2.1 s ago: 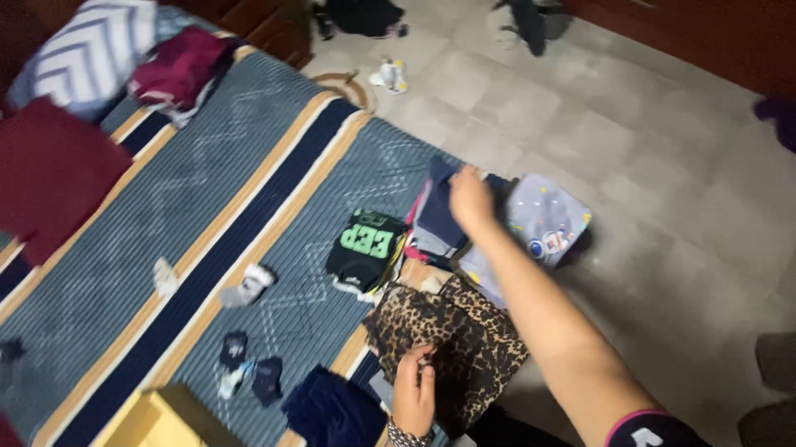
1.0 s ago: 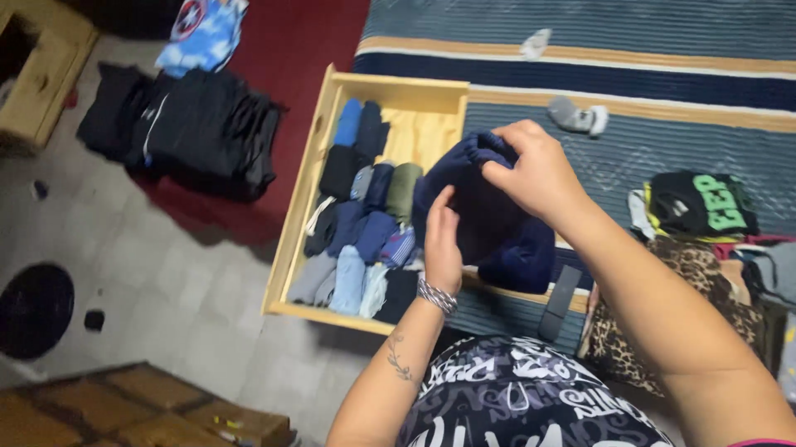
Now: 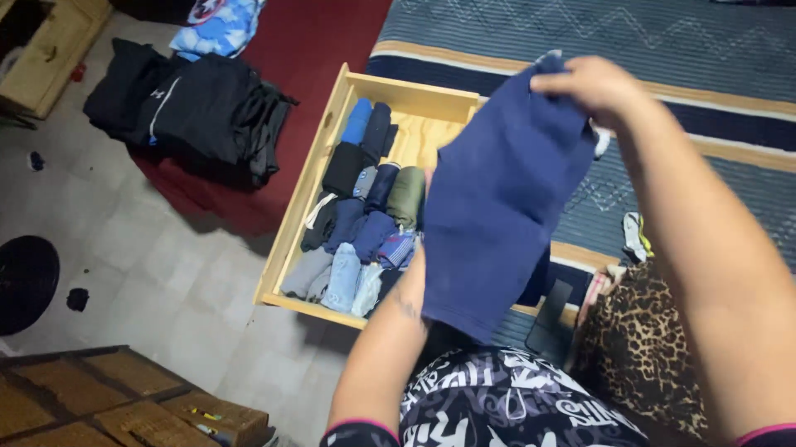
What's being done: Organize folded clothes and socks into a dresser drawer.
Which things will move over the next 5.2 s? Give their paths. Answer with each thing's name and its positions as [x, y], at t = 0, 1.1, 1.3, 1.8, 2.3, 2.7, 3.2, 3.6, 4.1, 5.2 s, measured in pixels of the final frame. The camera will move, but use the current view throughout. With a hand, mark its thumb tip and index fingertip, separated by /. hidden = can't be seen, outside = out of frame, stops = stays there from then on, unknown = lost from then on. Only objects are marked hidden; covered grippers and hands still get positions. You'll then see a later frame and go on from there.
navy blue shorts: [504, 199] [496, 186] [487, 182] [457, 202] [489, 223] [471, 201] [462, 207] [480, 230] [468, 204] [474, 245]
left hand: [424, 173]/[478, 162] [448, 207]/[505, 226] [414, 185]/[477, 173] [430, 196]/[464, 186] [436, 193]/[475, 181] [428, 201]/[473, 188] [427, 211]/[470, 192] [432, 204]/[451, 181] [436, 209]/[444, 183] [438, 201]/[453, 194]
right hand: [538, 84]/[537, 88] [515, 175]/[512, 146] [486, 239]/[483, 207] [463, 202]/[475, 191] [480, 196]/[476, 197] [468, 217]/[488, 195] [465, 205]/[475, 188] [481, 186]/[471, 189] [460, 217]/[492, 186] [479, 213]/[464, 216]

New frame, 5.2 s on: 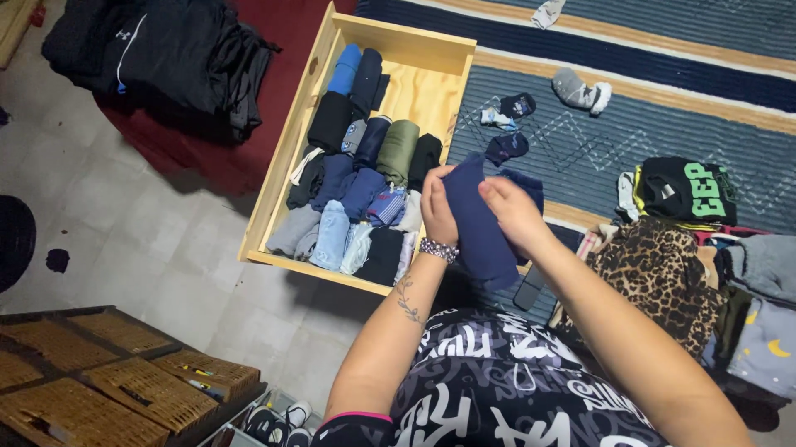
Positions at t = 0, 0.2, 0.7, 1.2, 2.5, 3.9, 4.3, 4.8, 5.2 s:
navy blue shorts: [479, 223] [482, 205] [480, 216] [484, 210] [491, 148] [424, 101] [425, 79] [387, 91] [387, 91]
left hand: [438, 180]/[454, 171] [455, 170]/[455, 164] [442, 174]/[457, 157] [468, 183]/[443, 164] [405, 170]/[392, 165] [328, 141]/[318, 134] [329, 136]/[321, 130] [304, 150]/[299, 152] [365, 181]/[352, 167]
right hand: [482, 190]/[468, 193] [477, 197]/[487, 182] [493, 169]/[459, 184] [477, 217]/[477, 198] [510, 133]/[483, 142] [419, 102]/[439, 103] [411, 90]/[436, 69] [397, 163]/[414, 130] [529, 250]/[546, 235]

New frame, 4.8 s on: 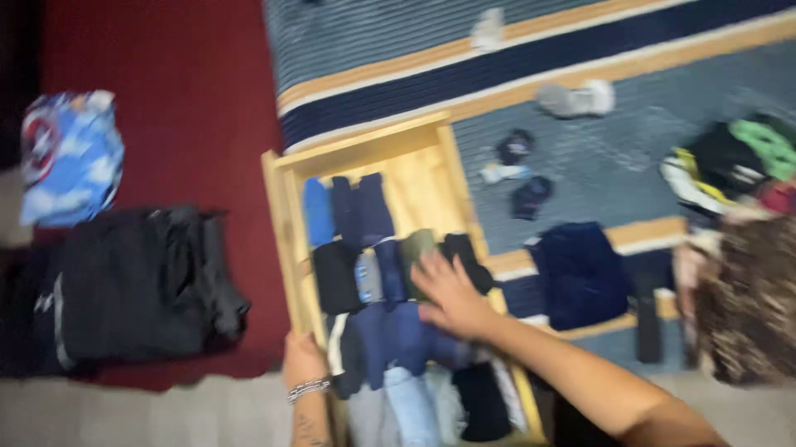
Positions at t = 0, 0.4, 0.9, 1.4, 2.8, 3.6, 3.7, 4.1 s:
left hand: [308, 334]/[302, 335] [390, 329]/[369, 323] [657, 359]/[664, 342] [656, 364]/[662, 344] [566, 369]/[532, 323] outside unknown
right hand: [421, 308]/[417, 264] [623, 334]/[629, 306] [711, 215]/[721, 203] outside [637, 430]/[631, 434] [550, 310]/[563, 256] [556, 289]/[570, 236] [564, 284]/[576, 240]

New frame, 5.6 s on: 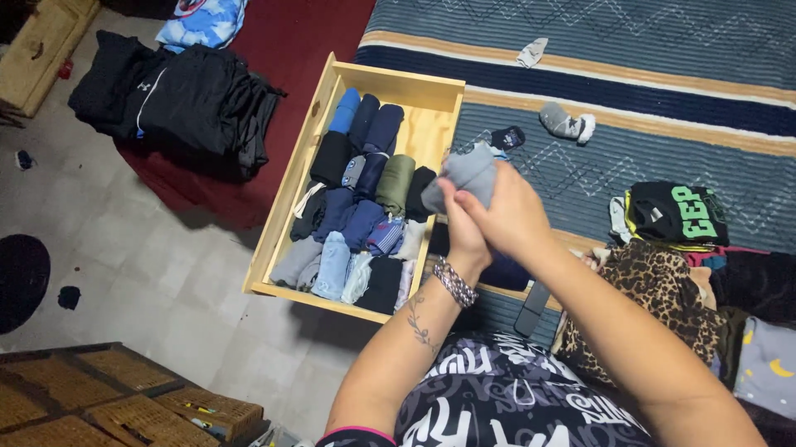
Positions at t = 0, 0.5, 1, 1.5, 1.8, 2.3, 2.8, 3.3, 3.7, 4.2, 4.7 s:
light gray sweatpants: [465, 176] [491, 203] [468, 204] [455, 195] [479, 212] [461, 199] [463, 221] [403, 147] [414, 110] [404, 115] [401, 103]
left hand: [440, 181]/[463, 163] [420, 186]/[471, 171] [414, 202]/[460, 181] [418, 203]/[456, 182] [431, 194]/[466, 182] [430, 199]/[466, 188] [438, 200]/[453, 201] [356, 173]/[358, 175] [281, 167]/[262, 163] [280, 163]/[280, 168] [282, 164]/[280, 169]
right hand: [466, 190]/[490, 164] [486, 168]/[472, 183] [451, 202]/[474, 176] [443, 213]/[481, 177] [485, 176]/[468, 191] [457, 211]/[475, 178] [469, 222]/[455, 202] [400, 144]/[403, 139] [405, 105]/[435, 102] [394, 104]/[423, 111] [385, 108]/[418, 94]

